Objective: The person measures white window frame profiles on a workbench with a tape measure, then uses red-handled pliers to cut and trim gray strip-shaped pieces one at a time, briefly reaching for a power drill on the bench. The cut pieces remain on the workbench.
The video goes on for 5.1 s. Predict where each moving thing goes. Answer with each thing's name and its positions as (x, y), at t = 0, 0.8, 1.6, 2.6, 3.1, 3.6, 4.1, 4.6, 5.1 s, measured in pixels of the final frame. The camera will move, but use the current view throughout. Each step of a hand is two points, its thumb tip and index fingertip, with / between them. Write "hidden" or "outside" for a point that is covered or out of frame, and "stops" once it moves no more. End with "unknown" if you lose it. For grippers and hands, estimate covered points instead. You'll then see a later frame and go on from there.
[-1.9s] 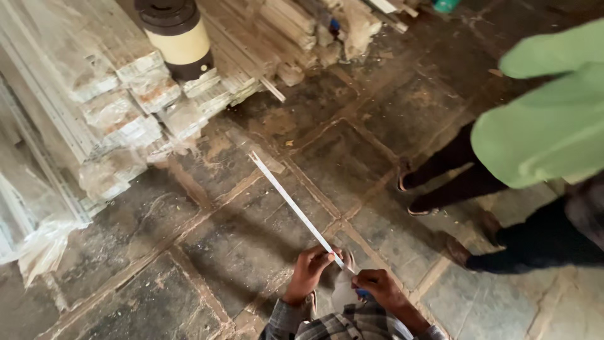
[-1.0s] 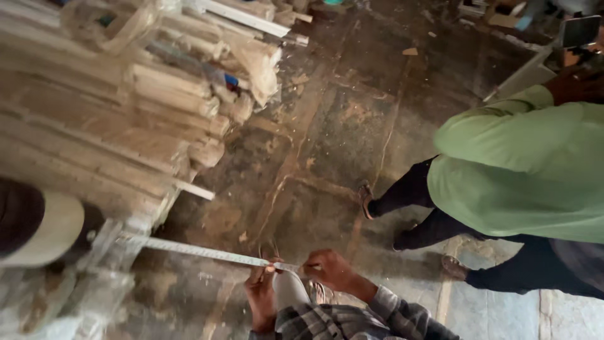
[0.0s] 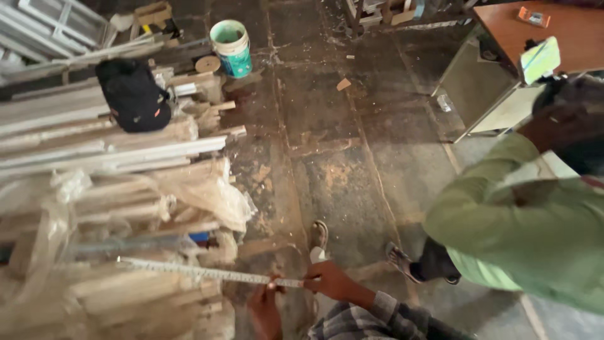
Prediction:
blue and white tape measure: (302, 283) (327, 98) outside outside outside outside outside stops
left hand: (271, 283)/(276, 276) (308, 88)/(311, 91) outside/(349, 2) outside outside unknown
right hand: (302, 285)/(305, 286) (329, 97)/(332, 100) outside outside outside outside outside outside outside

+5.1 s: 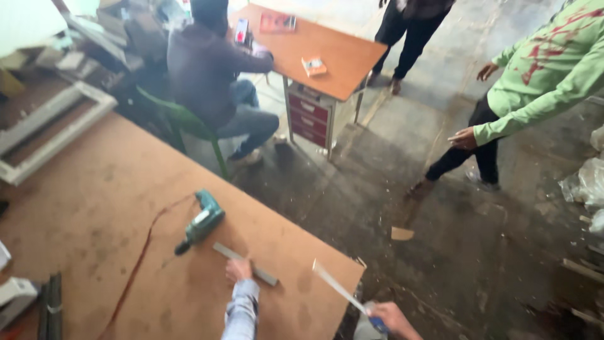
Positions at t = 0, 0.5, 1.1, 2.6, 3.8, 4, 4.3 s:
blue and white tape measure: (377, 322) (370, 321) (328, 308) (345, 295) (317, 333) outside outside
gray channel strip: (245, 264) (267, 304) (259, 287) (298, 297) (293, 335) outside outside
left hand: (252, 235)/(232, 251) (273, 289)/(264, 281) (232, 280)/(260, 268) (289, 311)/(295, 297) outside/(290, 325) outside/(282, 335) outside/(279, 339)
right hand: (354, 298)/(352, 299) (345, 303)/(347, 312) (314, 289)/(312, 294) (336, 291)/(337, 285) (307, 317)/(307, 312) (299, 325)/(298, 322) (296, 330)/(295, 328)

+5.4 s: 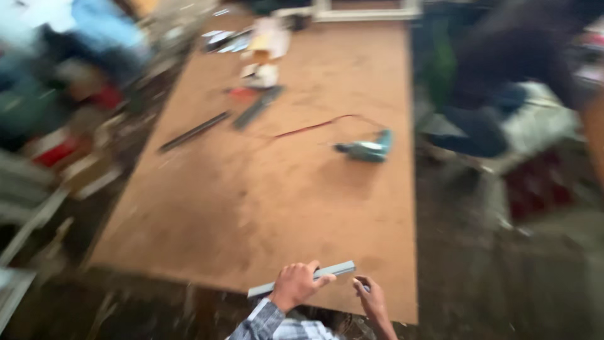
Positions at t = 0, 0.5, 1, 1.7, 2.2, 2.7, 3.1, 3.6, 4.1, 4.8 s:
blue and white tape measure: (364, 287) (314, 253) hidden hidden (311, 253) stops
gray channel strip: (302, 280) (257, 257) (211, 189) (206, 179) (200, 168) (211, 176) (209, 175) (209, 169) (212, 172) (209, 175)
red-handled pliers: (241, 93) (241, 93) (241, 93) (239, 142) (274, 253) (274, 251) (277, 249) (281, 241) stops
left hand: (334, 279)/(316, 274) (272, 251)/(264, 257) (210, 185)/(220, 189) (204, 176)/(207, 184) (206, 158)/(209, 169) (213, 164)/(219, 181) (210, 163)/(218, 179) (210, 157)/(218, 173) (213, 160)/(220, 176) (211, 163)/(219, 179)
right hand: (345, 263)/(345, 261) (302, 255)/(301, 240) (218, 111)/(221, 106) (206, 125)/(203, 127) (234, 261)/(223, 236) (220, 267)/(217, 233) (228, 276)/(211, 234) (239, 267)/(219, 229) (244, 270)/(225, 234) (244, 270)/(228, 241)

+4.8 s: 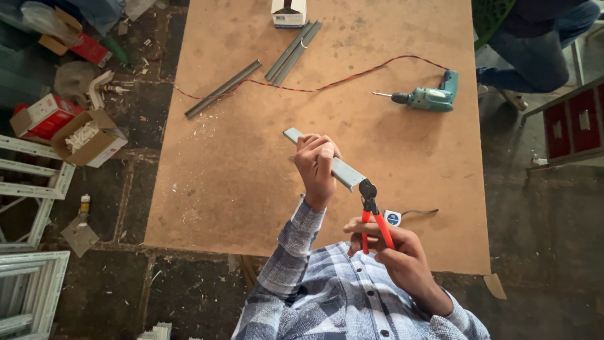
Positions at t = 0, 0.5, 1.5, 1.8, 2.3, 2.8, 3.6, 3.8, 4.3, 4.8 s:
gray channel strip: (324, 159) (329, 161) (376, 176) (383, 177) (356, 160) (336, 176) (340, 188) (342, 187) (347, 189) (355, 189)
red-handled pliers: (372, 213) (375, 212) (389, 191) (395, 190) (389, 183) (387, 197) (378, 185) (378, 183) (381, 183) (384, 183)
left hand: (329, 145)/(333, 161) (332, 149)/(337, 163) (384, 151)/(392, 162) (389, 152)/(398, 164) (360, 127)/(364, 140) (354, 161)/(349, 170) (340, 176)/(333, 192) (342, 176)/(337, 192) (344, 178)/(343, 194) (348, 178)/(349, 199)
right hand: (380, 261)/(352, 230) (382, 262)/(365, 244) (388, 232)/(384, 219) (387, 213)/(380, 201) (383, 196)/(375, 186) (388, 233)/(372, 210) (383, 211)/(379, 178) (383, 210)/(379, 177) (386, 208)/(383, 179) (390, 201)/(389, 179)

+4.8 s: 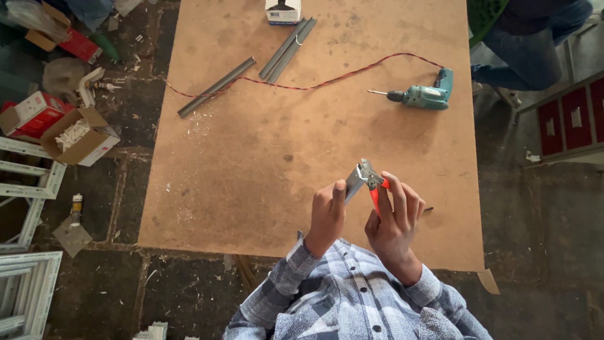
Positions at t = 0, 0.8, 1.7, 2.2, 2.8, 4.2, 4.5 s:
gray channel strip: (345, 192) (331, 190) (340, 209) (330, 218) (318, 198) (292, 203) (296, 206)
red-handled pliers: (374, 186) (371, 185) (384, 208) (393, 219) (347, 244) (383, 199) (383, 200)
left hand: (339, 181)/(340, 201) (322, 176)/(332, 197) (360, 217)/(357, 208) (349, 232)/(348, 205) (341, 205)/(344, 177) (332, 202)/(329, 178) (335, 204)/(330, 178)
right hand: (381, 204)/(380, 182) (372, 221)/(358, 192) (374, 219)/(365, 215) (397, 242)/(395, 231) (369, 285)/(337, 267) (412, 229)/(385, 198) (409, 227)/(385, 197)

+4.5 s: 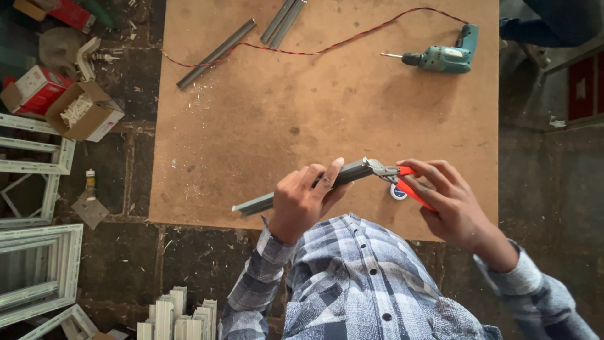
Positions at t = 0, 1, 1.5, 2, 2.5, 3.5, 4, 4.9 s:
gray channel strip: (304, 187) (306, 195) (306, 197) (303, 199) (304, 200) stops
red-handled pliers: (399, 178) (394, 186) (390, 200) (390, 196) (388, 205) (393, 212) (395, 204) (394, 201)
left hand: (346, 184)/(341, 157) (346, 191)/(337, 165) (344, 194)/(337, 168) (344, 197)/(337, 169) (342, 200)/(336, 172) (343, 205)/(340, 175) (343, 200)/(339, 173) (347, 202)/(344, 173)
right hand: (426, 207)/(401, 176) (417, 215)/(392, 185) (411, 231)/(384, 197) (410, 224)/(386, 193) (408, 233)/(382, 205) (411, 243)/(388, 216) (411, 238)/(391, 201) (413, 226)/(392, 197)

